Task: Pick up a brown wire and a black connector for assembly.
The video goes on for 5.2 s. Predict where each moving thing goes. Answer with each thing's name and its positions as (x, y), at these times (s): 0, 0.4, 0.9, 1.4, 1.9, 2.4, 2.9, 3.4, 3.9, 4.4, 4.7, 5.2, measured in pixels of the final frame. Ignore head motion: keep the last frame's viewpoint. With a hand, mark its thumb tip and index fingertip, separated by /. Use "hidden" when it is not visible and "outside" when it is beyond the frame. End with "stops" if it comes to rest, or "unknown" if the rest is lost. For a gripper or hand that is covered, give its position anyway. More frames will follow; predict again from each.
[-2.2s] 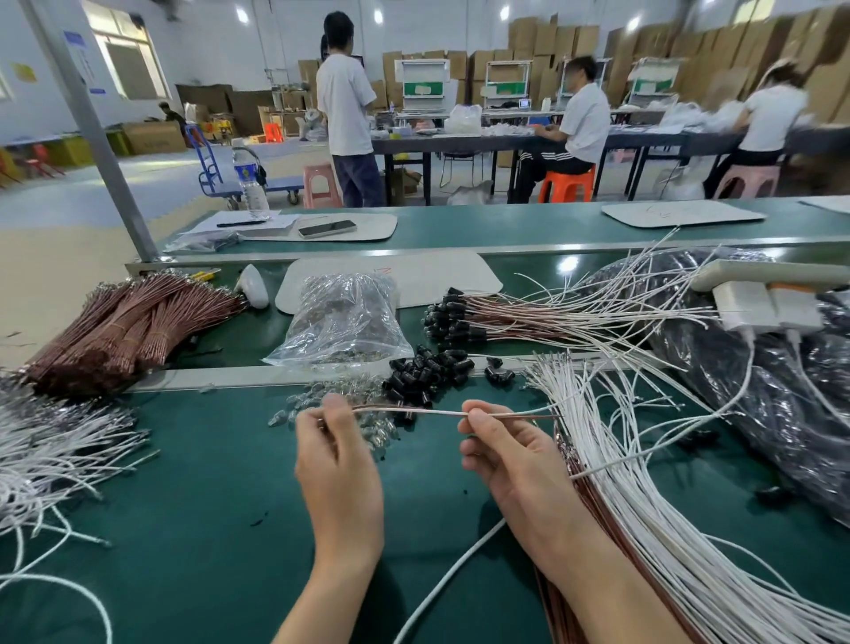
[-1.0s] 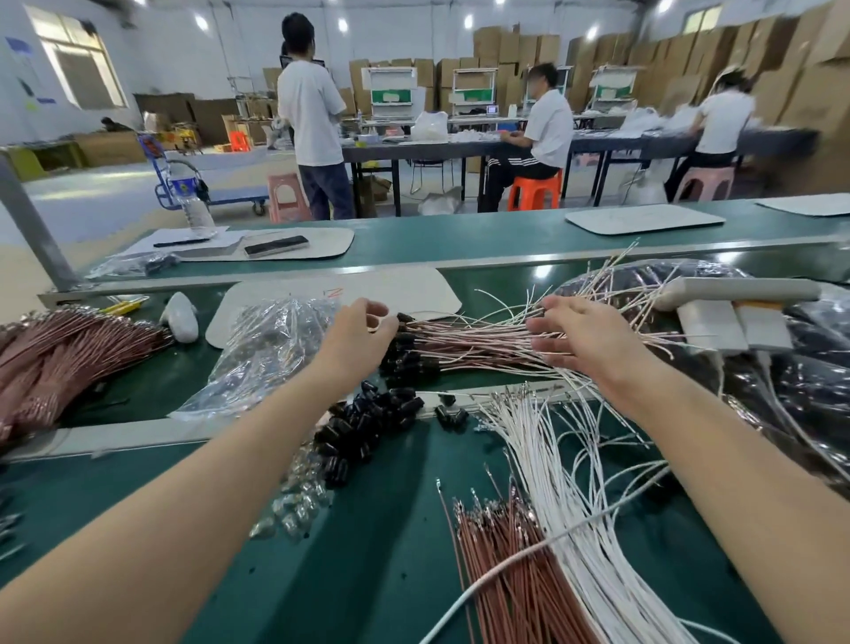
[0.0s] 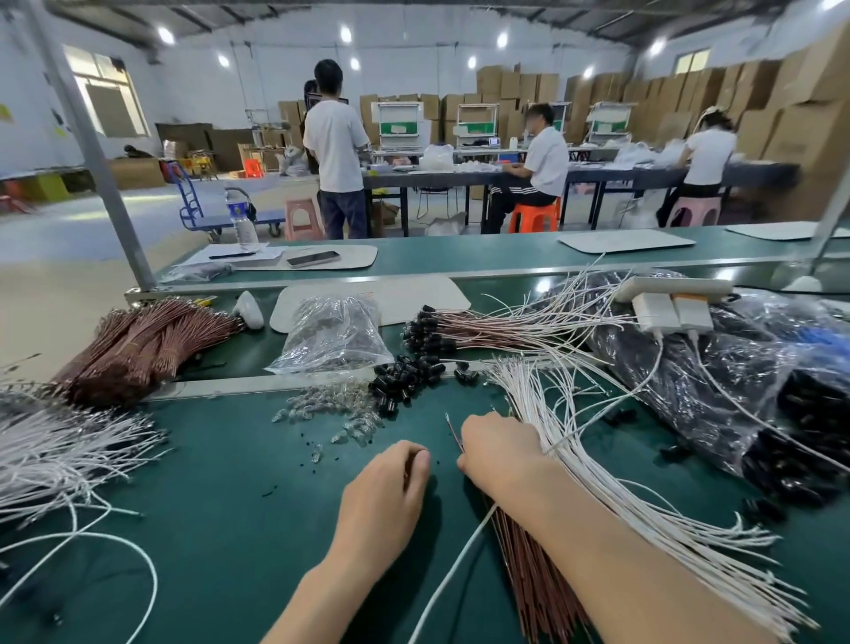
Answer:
brown wire: hidden hidden hidden hidden (478, 459) (394, 430) (277, 430) (316, 419) (344, 417) (383, 417) (409, 405) (455, 390)
black connector: hidden hidden hidden hidden hidden hidden (404, 403) (424, 398) (435, 404) (421, 413) (441, 398) (428, 407)
left hand: (425, 450)/(429, 463) (397, 433)/(406, 429) (391, 431)/(403, 428) (391, 430)/(405, 429) (389, 430)/(405, 428) (399, 418)/(413, 435) (288, 423)/(310, 418) (317, 414)/(333, 405) (343, 412)/(365, 404) (384, 416)/(410, 409) (356, 409)/(365, 411) (389, 423)/(397, 417)
right hand: (470, 453)/(474, 448) (465, 439)/(481, 443) (477, 417)/(486, 418) (473, 405)/(484, 419) (461, 416)/(472, 427) (350, 363)/(358, 370) (389, 398)/(398, 390) (419, 398)/(429, 390) (437, 409)/(440, 396) (418, 420)/(421, 400) (440, 407)/(443, 388) (426, 413)/(426, 396)

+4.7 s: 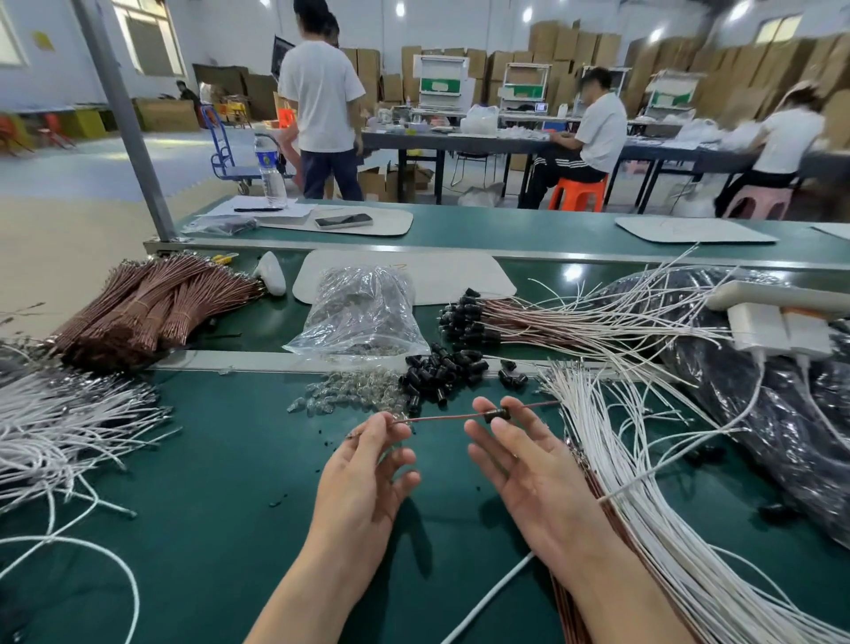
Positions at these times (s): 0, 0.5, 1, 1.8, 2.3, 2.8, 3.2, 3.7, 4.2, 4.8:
brown wire: (454, 417) (516, 408) (669, 407) (688, 406) (585, 372) (543, 388) (543, 396) (562, 395) (585, 405) (587, 410)
black connector: (495, 414) (479, 424) (667, 405) (683, 405) (593, 394) (513, 419) (512, 415) (531, 409) (539, 407) (537, 413)
white wire: hidden hidden hidden (602, 427) (531, 368) (389, 427) (396, 416) (360, 416) (353, 409) (361, 409)
left hand: (389, 414)/(400, 417) (430, 440)/(439, 431) (530, 419)/(540, 433) (584, 375)/(583, 392) (501, 269)/(511, 289) (319, 386)/(320, 397) (348, 378)/(367, 386) (420, 409)/(419, 399) (410, 405)/(415, 403) (420, 409)/(422, 406)
right hand: (494, 426)/(497, 401) (478, 434)/(476, 409) (647, 402)/(671, 392) (660, 401)/(683, 389) (581, 397)/(590, 373) (505, 427)/(503, 404) (506, 424)/(509, 402) (527, 415)/(526, 394) (549, 402)/(540, 396) (536, 406)/(534, 405)

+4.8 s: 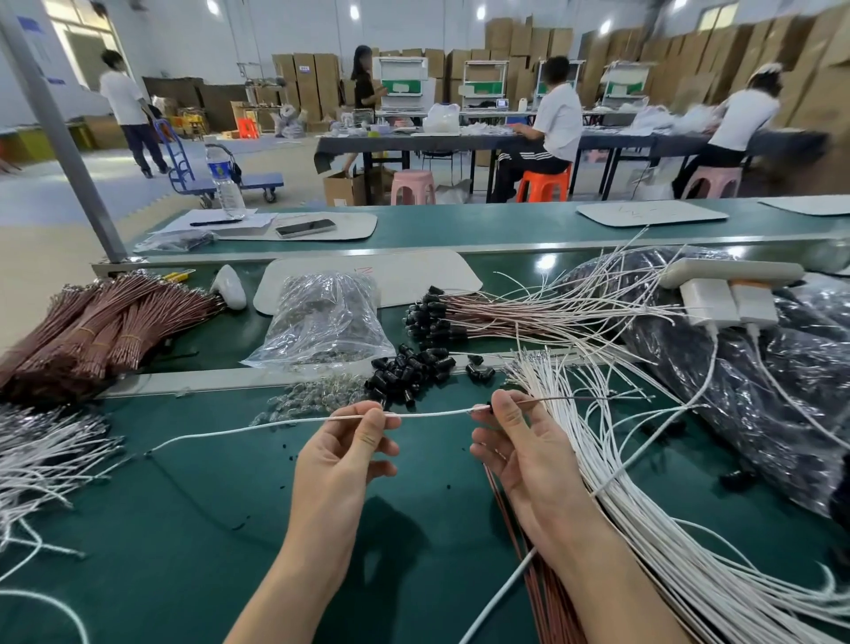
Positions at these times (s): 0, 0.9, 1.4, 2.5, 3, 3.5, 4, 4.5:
brown wire: (545, 398) (546, 398) (540, 400) (523, 423) (523, 433) (528, 445) (433, 404) (412, 400)
black connector: (497, 406) (492, 405) (483, 410) (434, 424) (432, 422) (417, 427) (345, 409) (318, 410)
white wire: (316, 420) (301, 447) (314, 442) (354, 433) (367, 419) (365, 419) (387, 400) (394, 397)
left hand: (377, 414)/(382, 410) (389, 421)/(391, 412) (399, 415)/(410, 423) (417, 431)/(428, 419) (397, 419)/(409, 419) (398, 416)/(412, 420) (327, 404)/(347, 404) (303, 403)/(320, 405)
right hand: (494, 399)/(495, 398) (487, 402)/(489, 397) (474, 411)/(481, 403) (450, 421)/(441, 416) (445, 423)/(442, 421) (428, 434)/(429, 435) (500, 395)/(490, 396) (559, 376)/(557, 380)

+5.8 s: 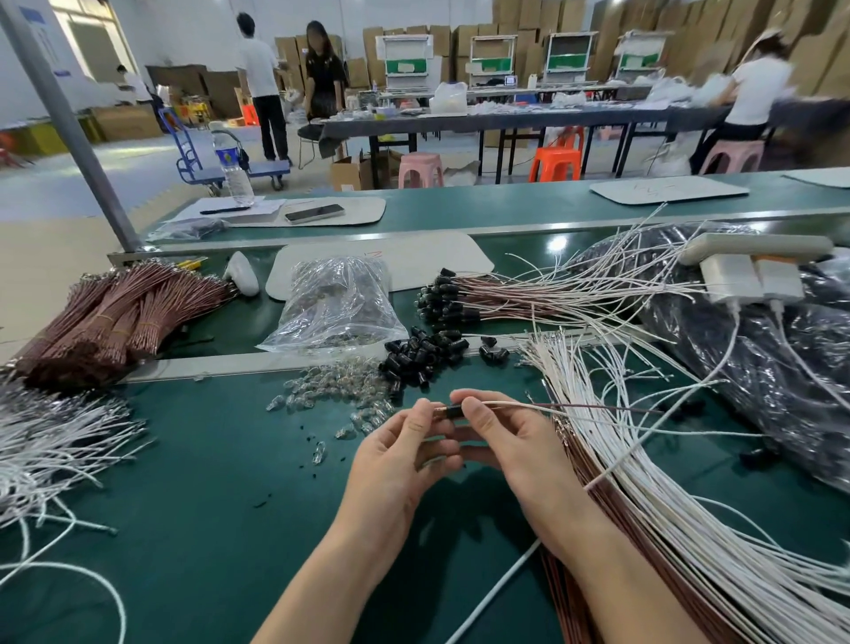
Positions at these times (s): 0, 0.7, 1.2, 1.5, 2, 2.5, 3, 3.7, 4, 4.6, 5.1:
brown wire: (521, 406) (536, 389) (535, 390) (535, 389) (536, 387) (536, 388) (529, 382) (535, 391) (543, 390) (550, 401) (549, 399)
black connector: (454, 412) (481, 409) (482, 407) (482, 410) (489, 406) (487, 409) (476, 400) (485, 411) (497, 409) stops
white wire: (518, 404) (536, 392) (535, 391) (535, 392) (535, 388) (533, 389) (527, 382) (534, 391) (540, 390) stops
small clear plastic insert: hidden hidden hidden hidden hidden hidden hidden hidden hidden (420, 414) (440, 412)
left hand: (430, 403)/(451, 413) (439, 425)/(459, 434) (436, 428)/(448, 427) (436, 432)/(447, 430) (441, 427)/(452, 427) (444, 431)/(452, 439) (434, 423)/(444, 430) (444, 430)/(451, 435) (403, 411)/(406, 417) (426, 416)/(420, 420) (437, 419)/(440, 403)
right hand: (467, 401)/(448, 396) (458, 420)/(464, 405) (458, 417)/(466, 403) (457, 419)/(465, 385) (460, 418)/(466, 394) (457, 422)/(463, 385) (491, 393)/(473, 389) (453, 424)/(458, 409) (461, 420)/(471, 409) (472, 416)/(478, 399) (468, 419)/(476, 399)

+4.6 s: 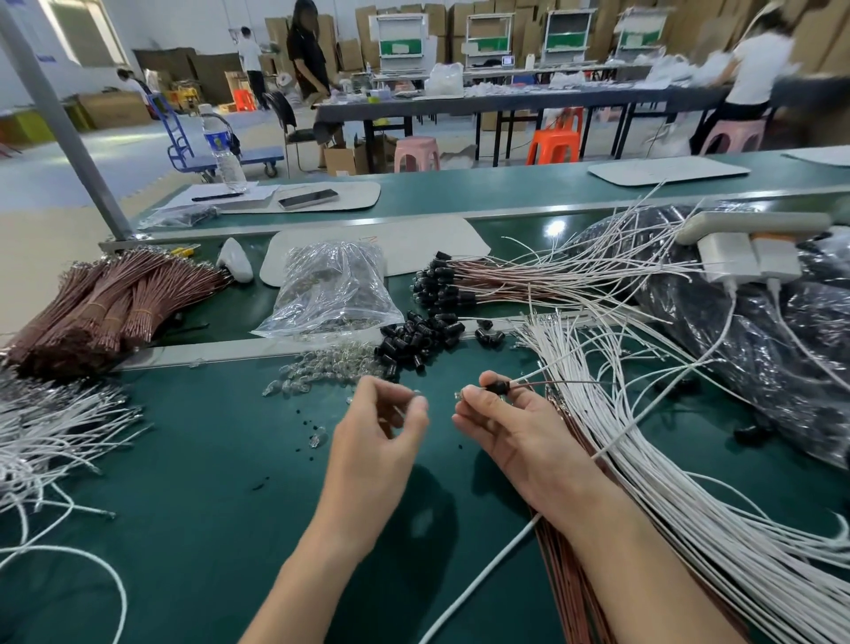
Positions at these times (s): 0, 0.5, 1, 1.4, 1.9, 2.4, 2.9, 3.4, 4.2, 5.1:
small clear plastic insert: (414, 396) (435, 393) (448, 396) (452, 396) (450, 396) (451, 403) (447, 405) (449, 409) stops
left hand: (421, 397)/(415, 402) (432, 400)/(434, 385) (440, 400)/(441, 391) (441, 403)/(443, 395) (440, 401)/(442, 395) (447, 406)/(446, 402) (452, 417)/(454, 398) (449, 422)/(455, 404) stops
right hand: (467, 397)/(473, 380) (463, 400)/(471, 381) (465, 396)/(472, 377) (467, 395)/(475, 378) (465, 395)/(472, 380) (461, 399)/(468, 388) stops

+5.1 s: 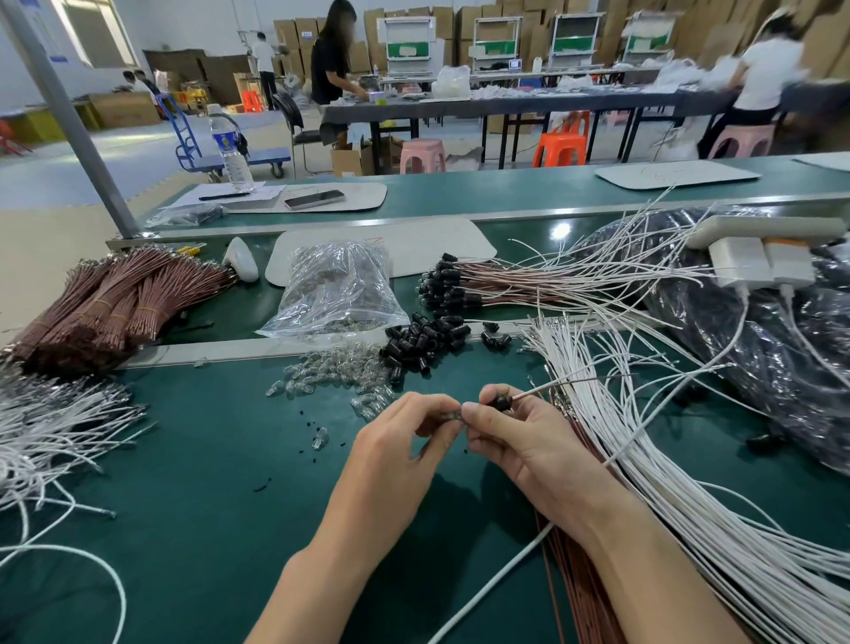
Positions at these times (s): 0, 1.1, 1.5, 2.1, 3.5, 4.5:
brown wire: (545, 388) (541, 392) (540, 382) (522, 391) (532, 389) (529, 388)
black connector: (501, 404) (462, 407) (453, 395) (423, 407) (456, 400) (447, 405)
white wire: (545, 386) (528, 378) (535, 380) (519, 390) (531, 389) (528, 387)
left hand: (457, 426)/(461, 409) (452, 424)/(454, 405) (442, 405)/(445, 392) (446, 390)/(433, 416) (437, 400)/(451, 435) (454, 411)/(460, 393)
right hand: (464, 414)/(474, 399) (466, 386)/(451, 407) (473, 386)/(464, 384) (460, 396)/(446, 389) (477, 388)/(473, 383) (469, 395)/(460, 387)

